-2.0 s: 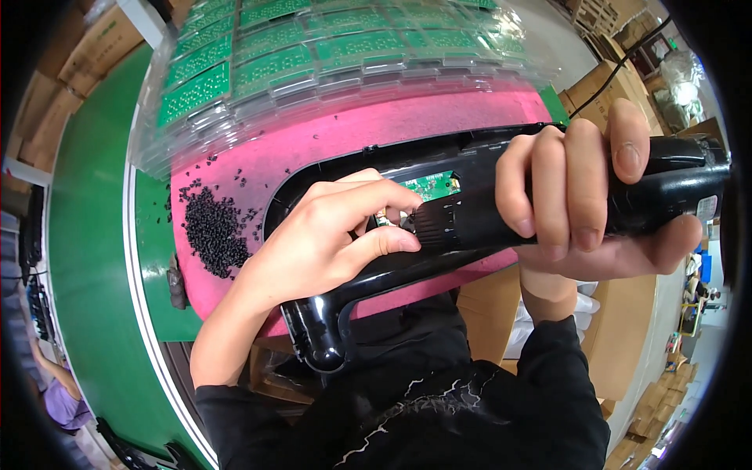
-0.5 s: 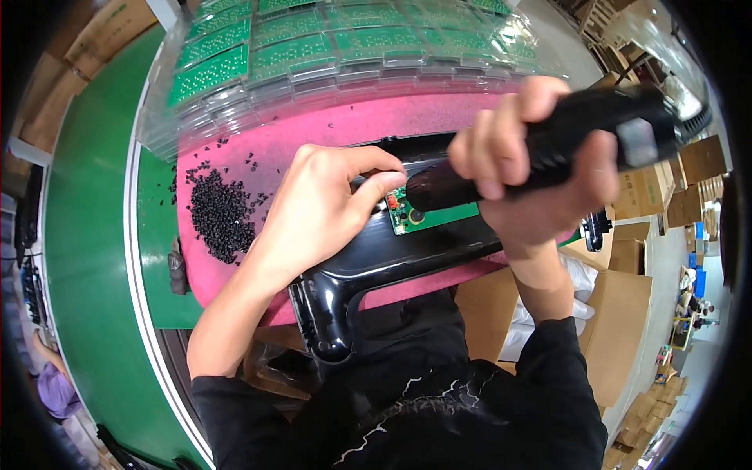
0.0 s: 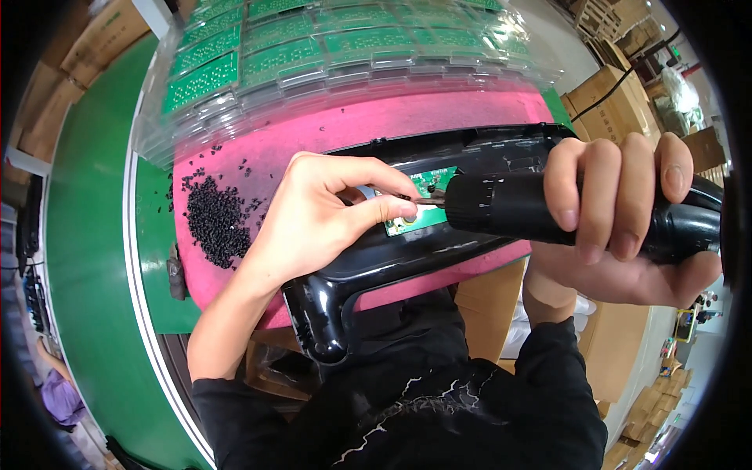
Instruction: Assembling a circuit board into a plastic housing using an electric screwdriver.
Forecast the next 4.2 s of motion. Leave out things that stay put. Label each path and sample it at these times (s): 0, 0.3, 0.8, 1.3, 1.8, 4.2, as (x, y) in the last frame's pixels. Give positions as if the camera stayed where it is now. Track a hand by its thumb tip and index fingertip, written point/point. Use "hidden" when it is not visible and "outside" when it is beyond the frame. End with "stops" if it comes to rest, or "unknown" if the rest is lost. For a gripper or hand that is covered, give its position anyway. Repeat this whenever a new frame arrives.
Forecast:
black electric screwdriver: (576, 211) (571, 227) (537, 178) (514, 182) (572, 220) (521, 89)
left hand: (403, 207)/(407, 194) (407, 211)/(410, 206) (387, 173)/(367, 190) (389, 199)/(377, 193) (405, 226)/(407, 207) (147, 278)/(114, 218)
right hand: (708, 300)/(682, 191) (684, 333)/(650, 198) (590, 214)/(486, 146) (522, 262)/(435, 172) (666, 313)/(610, 193) (506, 321)/(497, 321)

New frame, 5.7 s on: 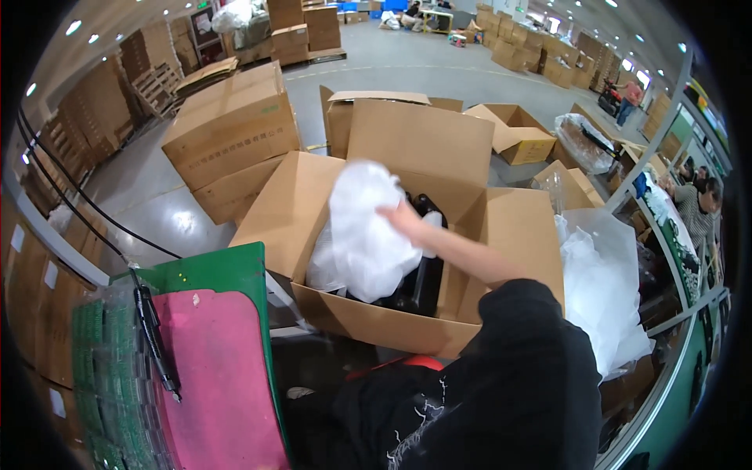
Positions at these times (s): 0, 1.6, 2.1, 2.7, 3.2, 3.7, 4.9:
black plastic housing: (430, 264) (430, 264) (430, 264) (430, 264) (430, 264) (430, 264) (326, 276)
bunch of white foam sleeves: (367, 229) (579, 310) (588, 307) (588, 307) (588, 307) (588, 307) hidden
white foam sleeve: (322, 264) (343, 226) (342, 231) (556, 217) (590, 294) (590, 294) hidden
left hand: outside (329, 282)/(301, 260) (328, 266)/(325, 259) (326, 317)/(322, 310) (314, 341)/(314, 339) (315, 346)/(315, 344) (342, 426)/(342, 419)
right hand: (376, 208)/(373, 199) (476, 311)/(484, 299) (603, 303)/(611, 292) (565, 236)/(568, 230) (557, 347)/(560, 343) (470, 315)/(464, 314) (346, 334)/(330, 287)

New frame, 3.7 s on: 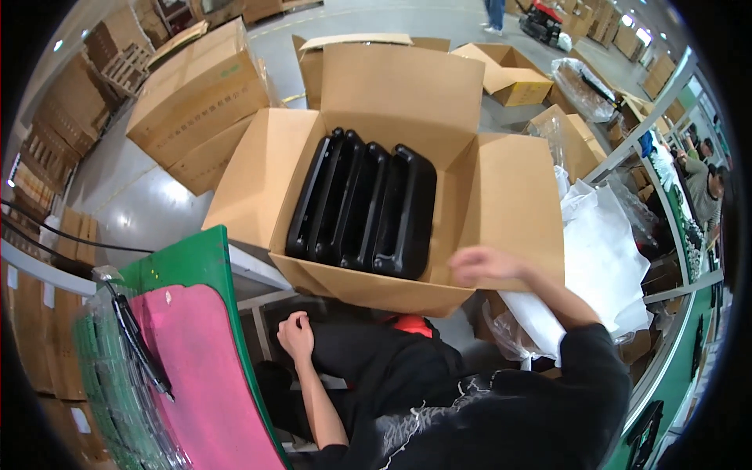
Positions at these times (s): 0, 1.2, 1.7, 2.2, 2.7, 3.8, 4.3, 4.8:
black plastic housing: (405, 211) (276, 274) (232, 415) (240, 421) (248, 422) stops
green circuit board: hidden hidden outside outside hidden outside (228, 465) (228, 457)
left hand: (304, 316)/(304, 314) (328, 414)/(327, 407) outside outside outside outside outside outside/(234, 467)
right hand: (463, 278)/(457, 275) (283, 370)/(258, 315) outside (158, 463)/(145, 458) outside (218, 428)/(224, 430) (245, 428)/(210, 427) (242, 421)/(209, 425)

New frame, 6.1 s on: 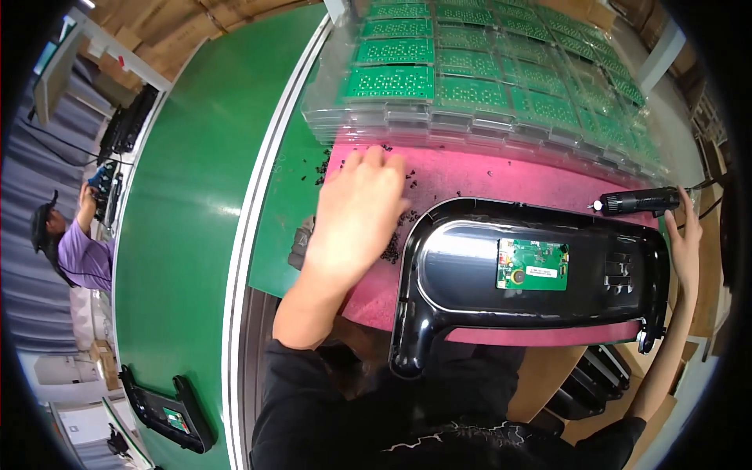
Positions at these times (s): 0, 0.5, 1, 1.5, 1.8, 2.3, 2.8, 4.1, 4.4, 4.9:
black electric screwdriver: (639, 201) (651, 183) (642, 230) (646, 291) (643, 299) (628, 312) (646, 294) (644, 231) (632, 292) (624, 281)
left hand: (411, 198)/(405, 174) (378, 193)/(382, 187) (496, 213)/(503, 200) (514, 236)/(525, 222) (515, 256)/(525, 231) (507, 263)/(522, 233) (501, 248)/(508, 242) (492, 278)/(482, 268) (502, 276)/(503, 261) (504, 267)/(504, 249)
right hand: (670, 212)/(678, 186) (665, 162)/(665, 146) (714, 214)/(682, 180) unknown

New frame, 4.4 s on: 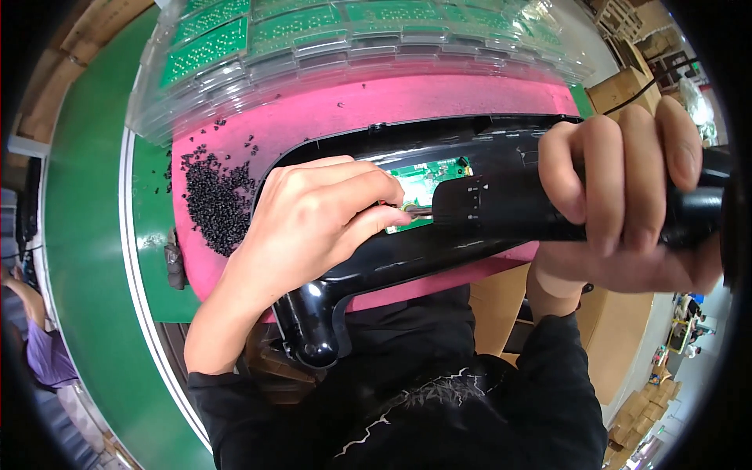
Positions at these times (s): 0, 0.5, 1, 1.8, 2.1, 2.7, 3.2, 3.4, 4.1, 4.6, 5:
black electric screwdriver: (576, 202) (561, 191) (522, 106) (556, 195) (559, 202) (538, 189) (537, 192) (554, 196) (601, 161) (589, 139) (541, 80)
left hand: (388, 219)/(383, 201) (385, 208)/(375, 188) (359, 163)/(328, 178) (389, 208)/(404, 170) (385, 196)/(386, 184) (370, 178)/(369, 170) (377, 213)/(367, 195) (391, 222)/(383, 203) (376, 241)/(393, 178) (381, 242)/(395, 184) (323, 157)/(325, 121)
right hand: (717, 263)/(675, 159) (688, 262)/(583, 117) (543, 125)/(428, 92) (715, 286)/(662, 171) (700, 330)/(648, 188) (569, 300)/(451, 162) (667, 265)/(521, 140) (724, 258)/(637, 135) (651, 181)/(566, 129) (635, 113)/(580, 97) (697, 180)/(686, 97)

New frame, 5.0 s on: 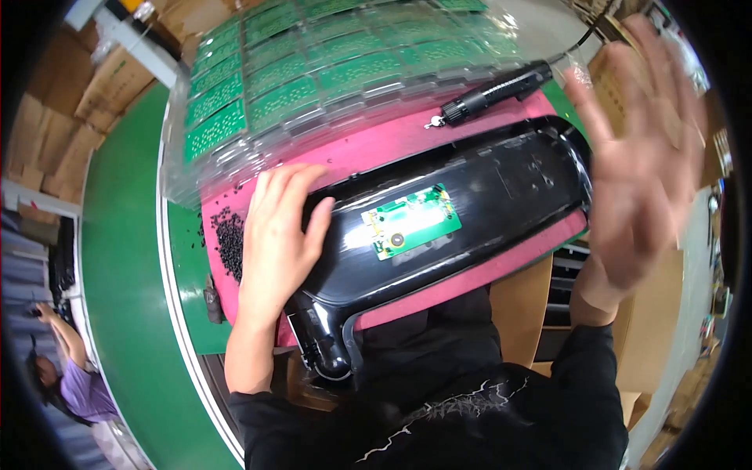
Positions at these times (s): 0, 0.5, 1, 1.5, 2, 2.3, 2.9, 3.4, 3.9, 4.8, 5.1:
black plastic housing: (429, 223) (429, 223) (429, 223) (428, 147) (111, 336) (129, 350) (128, 392) stops
black plastic housing: hidden hidden (598, 344) (598, 344) (598, 344) (598, 344) (593, 321) (612, 344) (561, 319) (439, 218) (434, 215)
green circuit board: (411, 222) (411, 222) (411, 222) (334, 263) (123, 350) (138, 354) (132, 395) stops
green circuit board: hidden hidden outside outside outside outside outside outside outside (448, 3) outside
left hand: (319, 207)/(314, 179) (326, 226)/(323, 216) (323, 212)/(312, 202) (204, 317)/(192, 301) (141, 373)/(140, 357) (134, 357)/(138, 344) (174, 287)/(144, 263) (281, 252)/(284, 225) (408, 220)/(399, 184) (345, 209)/(349, 187) (345, 199)/(333, 154)

